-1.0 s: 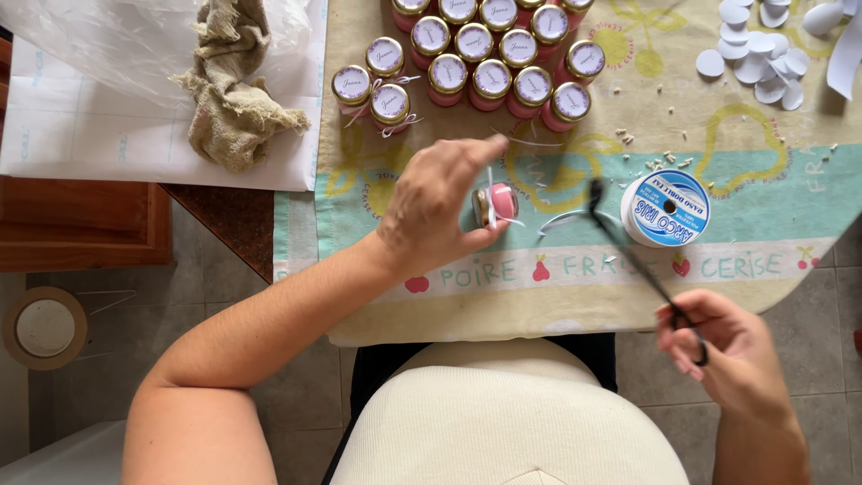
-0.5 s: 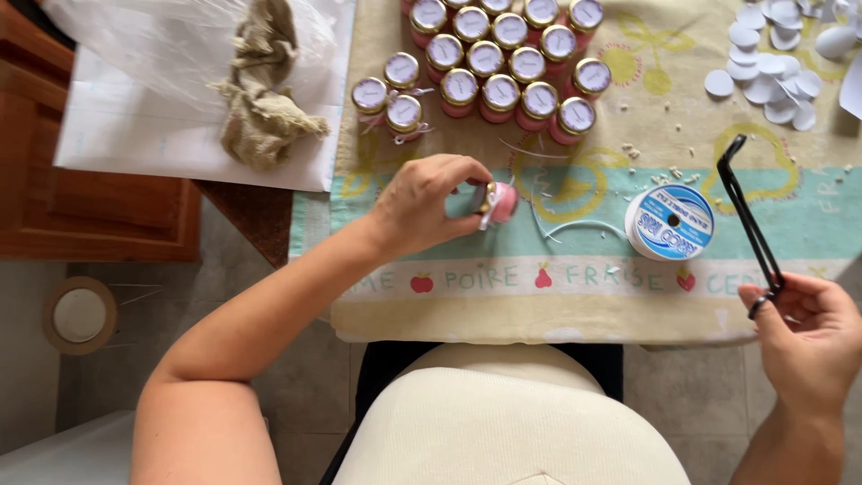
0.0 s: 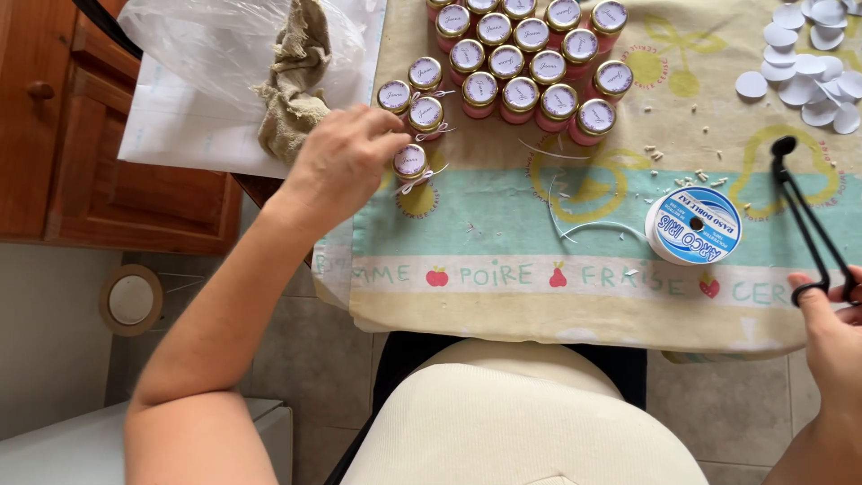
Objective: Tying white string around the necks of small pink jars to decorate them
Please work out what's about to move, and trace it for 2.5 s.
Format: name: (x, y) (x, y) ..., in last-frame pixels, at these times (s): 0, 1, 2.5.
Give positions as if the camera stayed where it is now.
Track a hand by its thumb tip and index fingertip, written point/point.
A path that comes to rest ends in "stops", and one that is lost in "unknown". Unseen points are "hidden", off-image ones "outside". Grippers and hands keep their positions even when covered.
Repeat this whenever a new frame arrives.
black wick trimmer scissors: (812, 226) (819, 180) hidden
small pink jar with gold lid: (480, 94) (482, 96) (561, 283)
white ribbon: (576, 228) (576, 228) (734, 132)
left hand: (376, 155)/(404, 146) (498, 113)/(466, 98) (615, 199)/(629, 149)
right hand: (804, 276)/(846, 265) (774, 275)/(805, 263) (820, 115)/(815, 116)

